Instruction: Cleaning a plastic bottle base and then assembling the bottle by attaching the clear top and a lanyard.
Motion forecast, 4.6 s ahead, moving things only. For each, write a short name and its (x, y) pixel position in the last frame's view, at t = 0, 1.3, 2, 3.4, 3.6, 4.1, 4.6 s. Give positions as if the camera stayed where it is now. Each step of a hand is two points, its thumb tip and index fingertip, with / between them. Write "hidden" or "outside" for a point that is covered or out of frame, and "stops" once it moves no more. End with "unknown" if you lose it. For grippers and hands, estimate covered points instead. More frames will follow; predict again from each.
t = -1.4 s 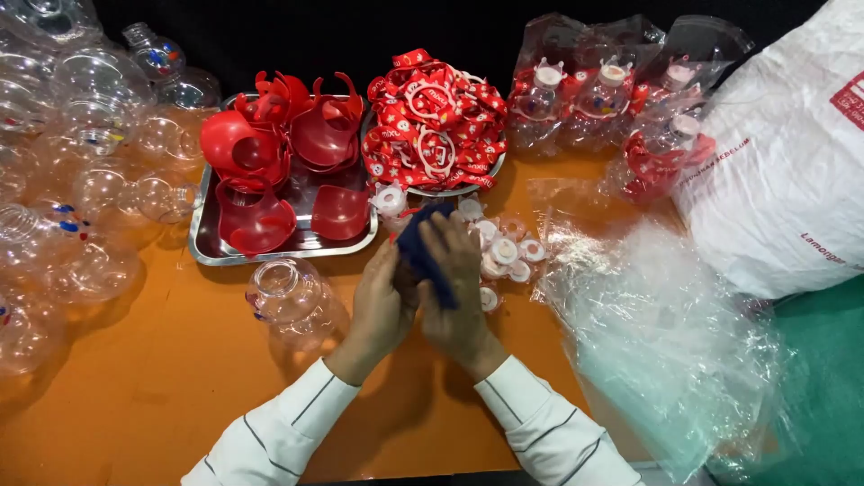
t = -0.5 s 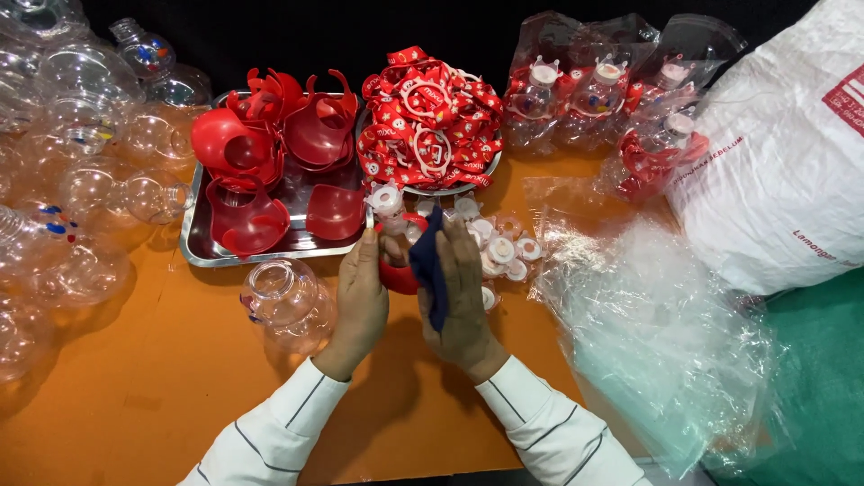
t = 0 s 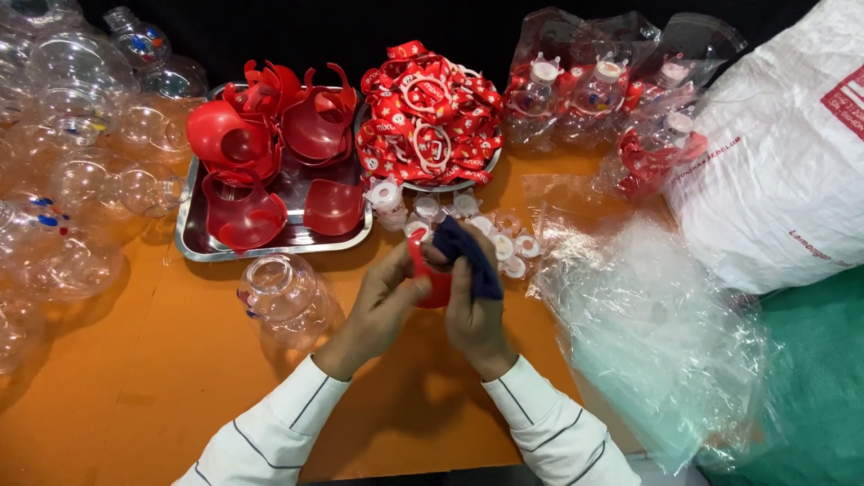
red plastic bottle base: (429, 277) (416, 253) (414, 247) (403, 259) (396, 258) (390, 239) (442, 234)
dark blue cloth: (466, 254) (449, 251) (457, 247) (433, 249) (421, 259) (408, 256) (403, 254)
left hand: (431, 277)/(442, 261) (404, 253)/(421, 226) (384, 245)/(405, 234) (385, 254)/(408, 240) (386, 259)/(405, 244) (378, 263)/(393, 248) (382, 261)/(396, 233)
right hand: (475, 260)/(462, 224) (436, 291)/(453, 228) (448, 278)/(457, 227) (426, 281)/(434, 227) (407, 291)/(423, 236) (399, 301)/(409, 244) (391, 296)/(389, 247)

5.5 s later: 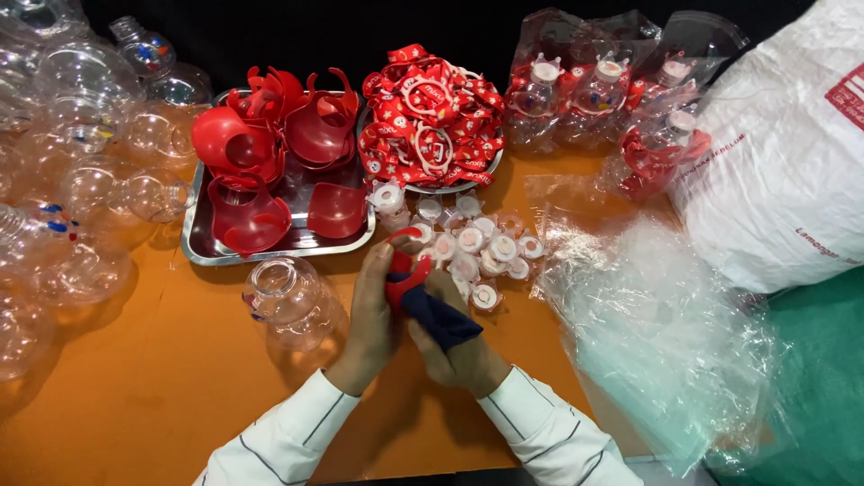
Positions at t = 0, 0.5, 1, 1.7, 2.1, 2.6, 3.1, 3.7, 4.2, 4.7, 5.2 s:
red plastic bottle base: (404, 274) (404, 276) (397, 277) (402, 313) (399, 295) (402, 301) (399, 286) (405, 284) (404, 284) (399, 285) (385, 280)
dark blue cloth: (435, 313) (413, 317) (394, 288) (420, 271) (403, 291) (409, 278) (404, 300) (408, 307) (408, 303) (406, 290) (393, 266)
left hand: (384, 245)/(405, 238) (399, 248)/(426, 243) (385, 244)/(434, 242) (383, 245)/(421, 270) (379, 244)/(424, 269) (378, 258)/(415, 274) (376, 245)/(414, 278) (378, 247)/(419, 277) (381, 248)/(423, 273) (379, 249)/(411, 270) (353, 243)/(389, 240)
right hand: (424, 296)/(416, 269) (396, 320)/(389, 294) (397, 314)/(377, 302) (424, 283)/(423, 273) (391, 304)/(393, 295) (409, 288)/(408, 276) (387, 324)/(384, 305) (388, 325)/(385, 308) (403, 310)/(394, 297) (396, 314)/(389, 293) (356, 345)/(382, 282)

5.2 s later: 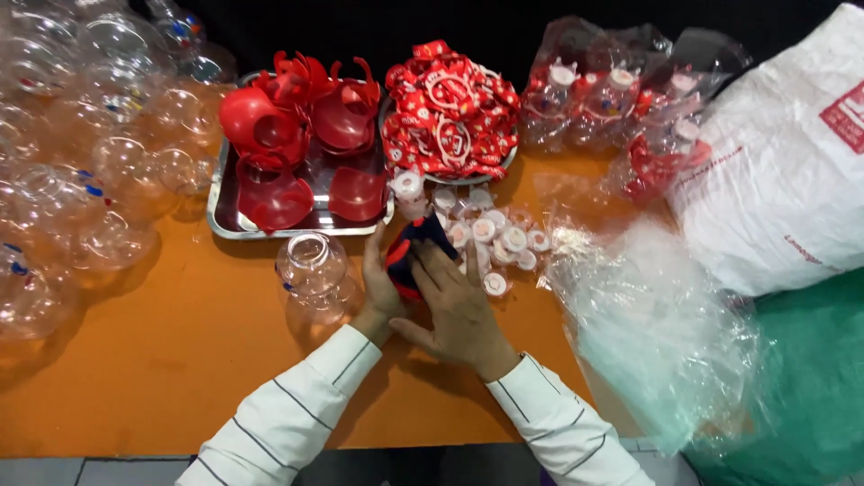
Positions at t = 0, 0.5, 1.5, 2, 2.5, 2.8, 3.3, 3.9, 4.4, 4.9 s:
red plastic bottle base: (404, 265) (402, 258) (426, 260) (403, 259) (408, 266) (419, 258) (412, 253) (416, 256) (413, 275) (426, 254)
dark blue cloth: (421, 248) (411, 253) (408, 279) (414, 259) (417, 250) (404, 281) (404, 273) (406, 278) (419, 235) (407, 263)
left hand: (375, 227)/(409, 226) (385, 223)/(421, 225) (393, 228)/(442, 231) (383, 226)/(417, 233) (377, 230)/(404, 237) (385, 220)/(435, 234) (381, 225)/(429, 232) (391, 225)/(431, 236) (391, 218)/(426, 230) (394, 224)/(442, 240)
right hand: (384, 320)/(409, 264) (387, 327)/(407, 267) (414, 331)/(396, 270) (396, 329)/(405, 268) (382, 335)/(405, 255) (421, 337)/(401, 278) (397, 343)/(399, 290) (420, 305)/(395, 292) (449, 263)/(418, 235) (421, 298)/(399, 272)

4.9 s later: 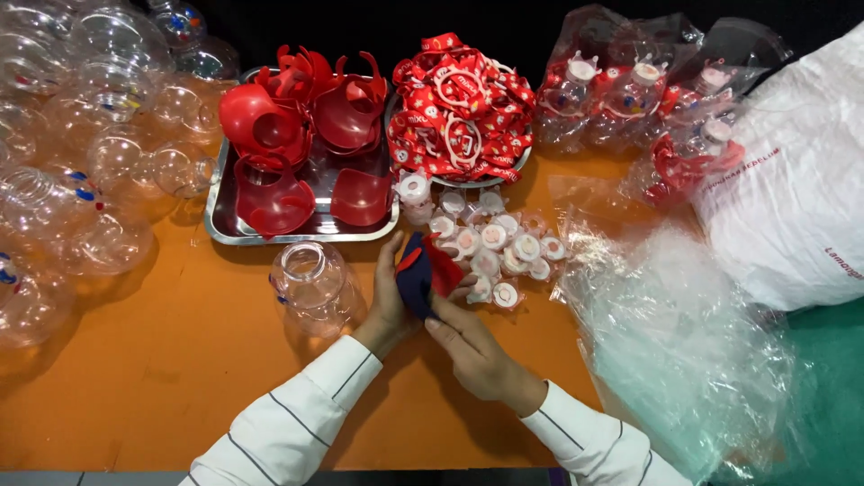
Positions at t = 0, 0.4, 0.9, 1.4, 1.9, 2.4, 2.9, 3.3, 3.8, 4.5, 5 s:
red plastic bottle base: (436, 267) (420, 292) (429, 276) (419, 282) (430, 270) (469, 285) (432, 240) (447, 251) (465, 264) (444, 257) (477, 251)
dark blue cloth: (414, 279) (435, 258) (429, 292) (424, 269) (418, 288) (510, 242) (448, 273) (450, 254) (502, 227) (466, 252) (478, 263)
left hand: (403, 234)/(453, 252) (403, 238)/(440, 242) (407, 244)/(454, 248) (405, 238)/(441, 253) (406, 231)/(440, 252) (456, 277)/(453, 271) (428, 259)/(456, 266) (446, 301)/(471, 273) (457, 271)/(467, 238) (444, 258)/(460, 236) (467, 300)/(484, 296)
right hand: (428, 318)/(406, 288) (447, 306)/(432, 265) (446, 339)/(450, 313) (441, 305)/(432, 270) (432, 336)/(408, 322) (505, 247)/(498, 240) (438, 309)/(450, 249) (462, 280)/(445, 241) (494, 260)/(500, 216) (461, 282)/(477, 231) (488, 279)/(483, 249)

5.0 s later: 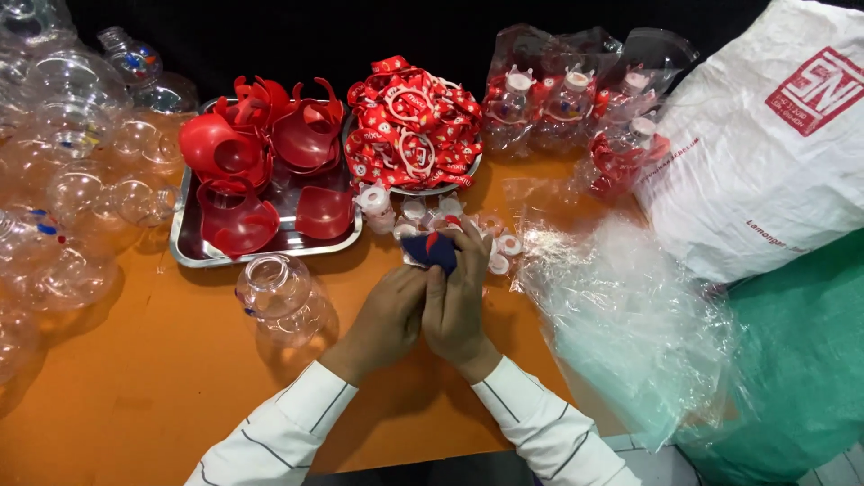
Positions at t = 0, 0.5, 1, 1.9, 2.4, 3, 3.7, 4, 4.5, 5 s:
red plastic bottle base: (431, 246) (420, 262) (423, 276) (401, 262) (392, 280) (414, 300) (391, 291) (398, 274) (407, 253) (389, 238)
dark blue cloth: (429, 254) (442, 253) (455, 237) (402, 312) (398, 268) (419, 254) (403, 257) (395, 282) (434, 239) (423, 253)
left hand: (426, 292)/(441, 287) (399, 264)/(425, 268) (390, 261)/(411, 263) (406, 260)/(408, 235) (373, 246)/(408, 254) (390, 245)/(426, 256) (367, 254)/(404, 254) (372, 248)/(408, 259) (383, 230)/(401, 238) (390, 248)/(406, 257)
right hand: (439, 267)/(434, 242) (433, 276)/(438, 248) (473, 244)/(450, 243) (399, 300)/(387, 280) (405, 289)/(396, 279) (412, 255)/(417, 252) (408, 288)/(401, 262) (395, 300)/(386, 278) (430, 261)/(428, 255) (402, 281)/(406, 265)

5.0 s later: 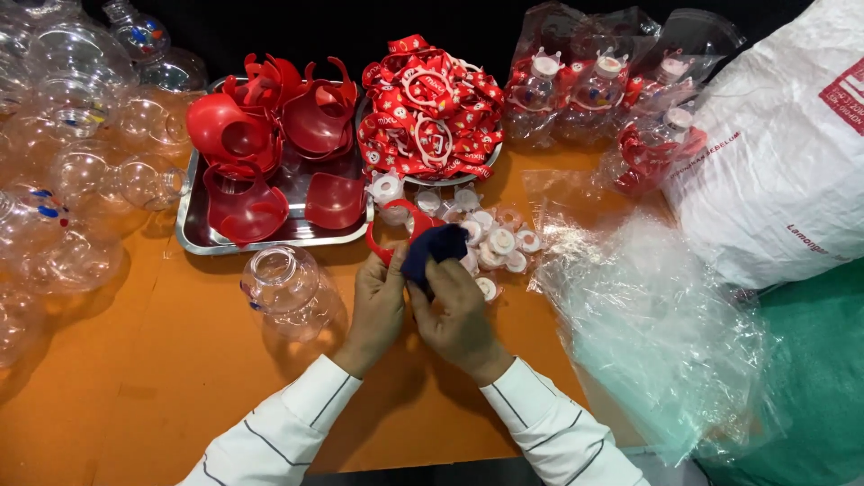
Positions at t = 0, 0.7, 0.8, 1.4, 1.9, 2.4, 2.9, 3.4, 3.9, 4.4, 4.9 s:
red plastic bottle base: (397, 235) (393, 248) (388, 250) (441, 316) (445, 312) (407, 282) (405, 277) (407, 228) (400, 250) (419, 265) (423, 303)
dark blue cloth: (433, 252) (417, 242) (414, 250) (427, 283) (469, 263) (435, 245) (430, 232) (416, 244) (431, 238) (457, 259) (438, 278)
left hand: (398, 246)/(414, 256) (391, 275)/(427, 254) (380, 277)/(430, 281) (465, 345)/(412, 334) (420, 273)/(403, 316) (383, 246)/(401, 276) (382, 246)/(412, 255) (375, 249)/(412, 234) (393, 245)/(409, 241) (392, 245)/(405, 265) (405, 272)/(399, 306)
right hand: (410, 282)/(414, 266) (421, 292)/(415, 241) (415, 301)/(407, 252) (431, 261)/(431, 288) (475, 218)/(461, 245) (407, 299)/(419, 256) (421, 292)/(414, 247) (390, 302)/(382, 265) (410, 291)/(416, 247) (444, 262)/(438, 253) (463, 251)/(439, 271)

